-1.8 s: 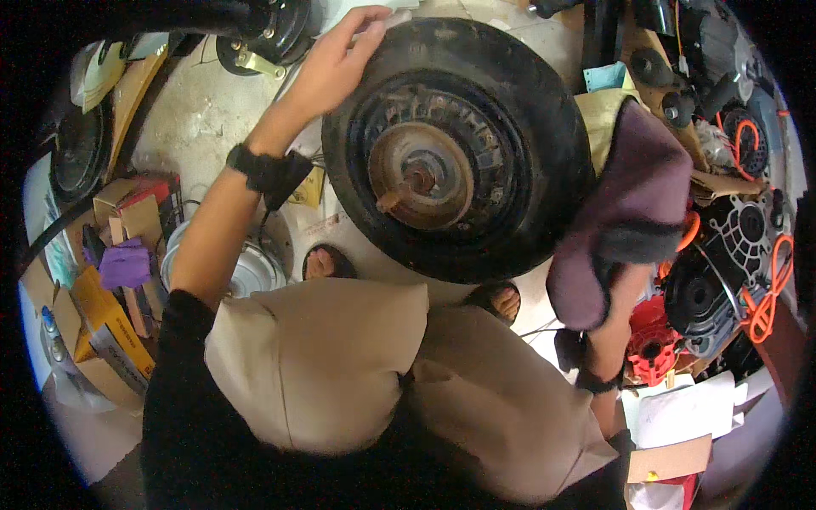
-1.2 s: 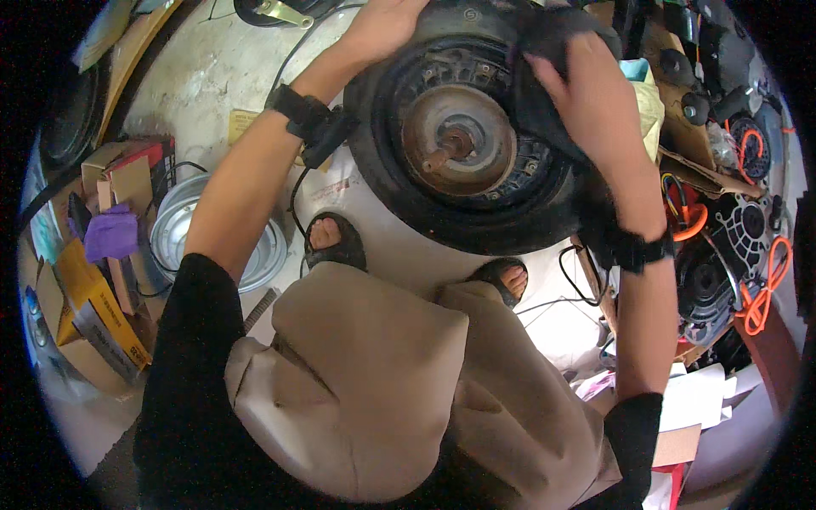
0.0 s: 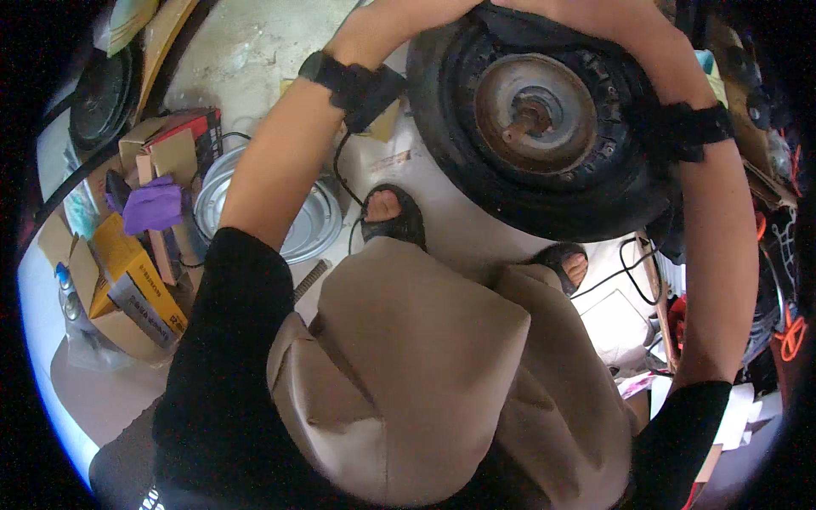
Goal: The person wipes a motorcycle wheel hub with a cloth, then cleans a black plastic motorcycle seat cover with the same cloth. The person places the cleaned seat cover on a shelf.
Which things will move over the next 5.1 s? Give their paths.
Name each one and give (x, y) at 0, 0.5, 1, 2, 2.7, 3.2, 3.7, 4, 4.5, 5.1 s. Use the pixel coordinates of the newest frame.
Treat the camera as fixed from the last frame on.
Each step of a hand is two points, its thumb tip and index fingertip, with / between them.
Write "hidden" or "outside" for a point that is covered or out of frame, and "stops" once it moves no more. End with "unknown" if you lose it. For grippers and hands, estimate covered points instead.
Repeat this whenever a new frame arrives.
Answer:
purple and dark grey cloth: (548, 28) (533, 19) outside outside outside (462, 14) (451, 43) (443, 86) (479, 164) (598, 214)
left hand: outside outside (485, 6)/outside (431, 53)/(415, 26) (455, 11)/outside (437, 58)/(432, 42) (440, 168)/(435, 155) (424, 206)/(430, 192) (463, 191)/(473, 156) (552, 256)/(589, 205)
right hand: outside (576, 9)/outside outside (460, 19)/outside outside outside (419, 116)/(416, 88) (436, 159)/(414, 122) (485, 226)/(471, 195) (603, 261)/(600, 232)

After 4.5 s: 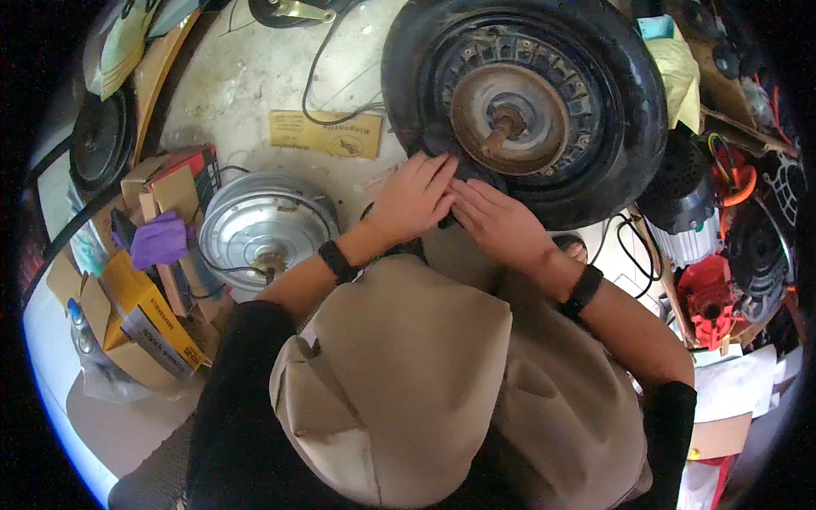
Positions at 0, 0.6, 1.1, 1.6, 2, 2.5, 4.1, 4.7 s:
purple and dark grey cloth: (456, 166) (579, 191) (566, 199) (568, 206) (582, 182) (615, 142) (738, 141) (531, 66)
left hand: (445, 194)/(449, 158) (543, 242)/(568, 183) (529, 236)/(560, 195) (538, 231)/(557, 190) (557, 219)/(570, 169) (578, 178)/(598, 124) outside (482, 66)/(508, 38)
right hand: (472, 225)/(454, 196) (593, 237)/(584, 208) (565, 259)/(563, 239) (562, 247)/(568, 237) (589, 220)/(588, 202) (595, 202)/(624, 175) (705, 117)/(703, 64) (546, 90)/(539, 55)

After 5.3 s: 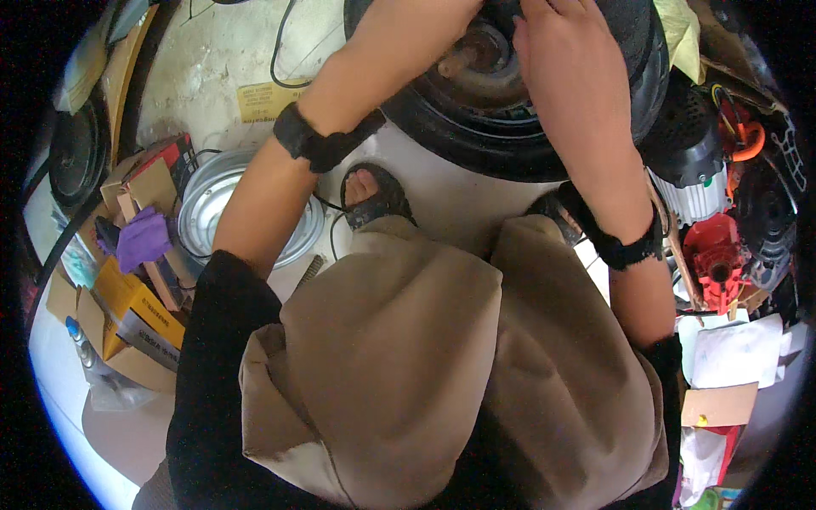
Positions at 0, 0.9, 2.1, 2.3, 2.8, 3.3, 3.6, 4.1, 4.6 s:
purple and dark grey cloth: (502, 19) (522, 8) (496, 73) (482, 52) outside (452, 1) (473, 4) (455, 25) (441, 91)
left hand: outside (421, 18)/outside (450, 132)/(434, 127) (450, 128)/(430, 129) unknown
right hand: (523, 33)/(532, 12) (540, 36)/(555, 29) (562, 78)/(565, 38) (497, 90)/(548, 12) outside outside outside (491, 3)/outside (488, 98)/(463, 57)

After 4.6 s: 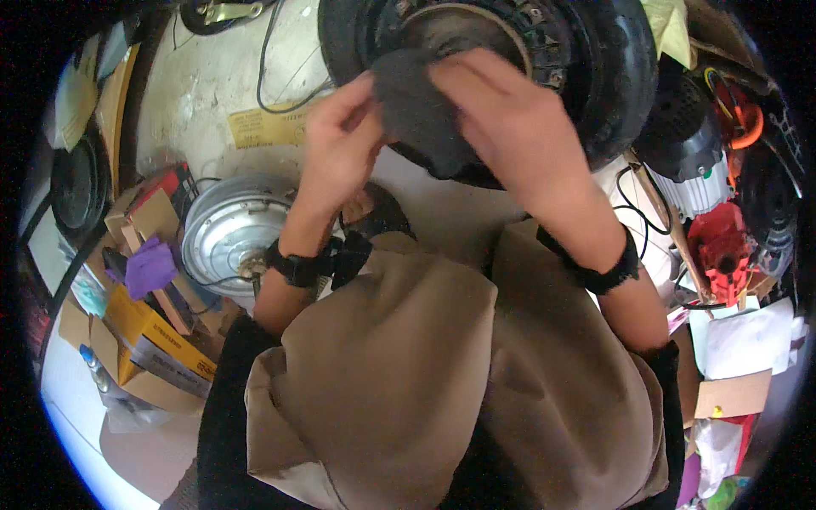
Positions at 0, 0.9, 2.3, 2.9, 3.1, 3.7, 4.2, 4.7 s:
purple and dark grey cloth: (418, 108) (514, 164) (474, 103) (481, 110) (479, 102) (488, 123) (493, 107) (487, 128)
left hand: (384, 104)/(405, 81) (443, 229)/(460, 199) (404, 90)/(338, 57) (419, 116)/(391, 86) (406, 79)/(392, 47) (422, 116)/(400, 85) (438, 62)/(438, 25) (449, 129)/(420, 99)
right hand: (467, 111)/(435, 72) (547, 194)/(554, 143) (526, 94)/(548, 64) (534, 106)/(559, 79) (532, 103)/(555, 78) (541, 108)/(565, 84) (544, 104)/(568, 78) (554, 95)/(572, 54)

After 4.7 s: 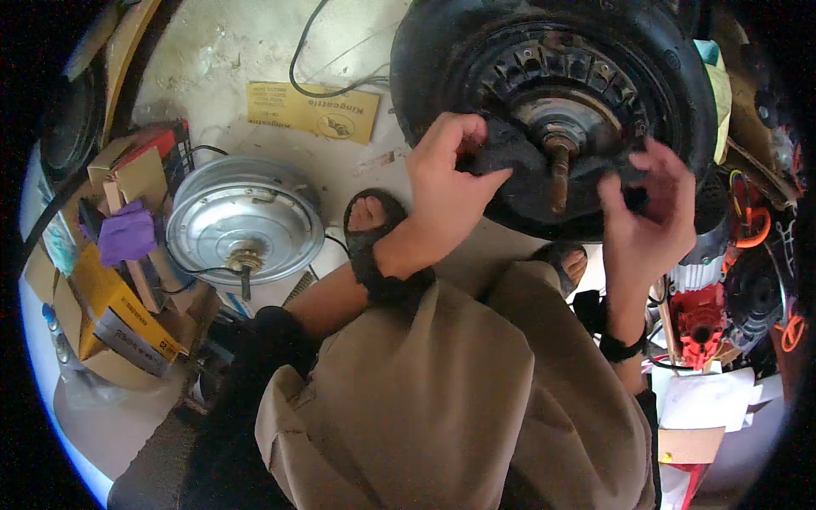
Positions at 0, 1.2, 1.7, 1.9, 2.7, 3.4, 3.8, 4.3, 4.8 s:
purple and dark grey cloth: (542, 181) (571, 186) (549, 168) (544, 185) (542, 167) (584, 160) (538, 176) (526, 184) (541, 220)
left hand: (495, 165)/(479, 129) (574, 124)/(617, 124) (501, 112)/(532, 76) (481, 163)/(472, 125) (505, 123)/(523, 84) (524, 95)/(583, 65) (484, 145)/(477, 113) (488, 178)/(480, 164) (514, 232)/(522, 217)
right hand: (615, 171)/(646, 142) (590, 201)/(623, 188) (582, 195)/(612, 182) (584, 199)/(613, 188) (587, 201)/(616, 189) (604, 162)/(636, 122) (596, 178)/(626, 172) (550, 220)/(572, 214) (566, 240)/(585, 213)

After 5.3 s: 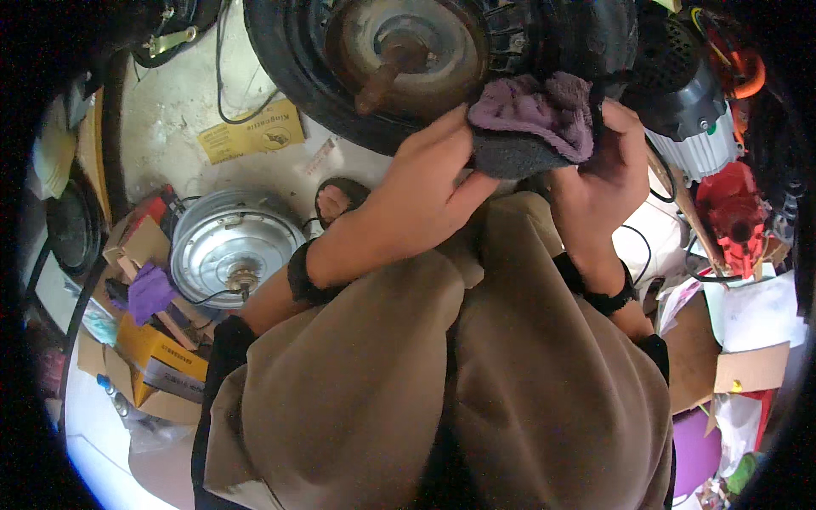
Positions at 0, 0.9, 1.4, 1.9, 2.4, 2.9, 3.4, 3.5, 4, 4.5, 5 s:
purple and dark grey cloth: (532, 124) (409, 113) (416, 112) (423, 112) (383, 106) (402, 113) (419, 119) (423, 120) (408, 109) (421, 65) (404, 99)
left hand: (493, 172)/(504, 131) (344, 90)/(330, 96) (340, 90)/(346, 84) (363, 96)/(340, 86) (307, 82)/(276, 85) (343, 86)/(321, 77) (347, 85)/(322, 70) (357, 95)/(330, 85) (339, 86)/(301, 71) (382, 115)/(378, 99) (386, 109)/(390, 90)
right hand: (543, 130)/(577, 100) (473, 75)/(491, 44) (463, 67)/(480, 41) (474, 87)/(489, 54) (440, 55)/(458, 25) (481, 92)/(500, 66) (486, 87)/(505, 62) (490, 96)/(511, 75) (458, 98)/(483, 80) (453, 86)/(468, 45) (450, 128)/(458, 99)

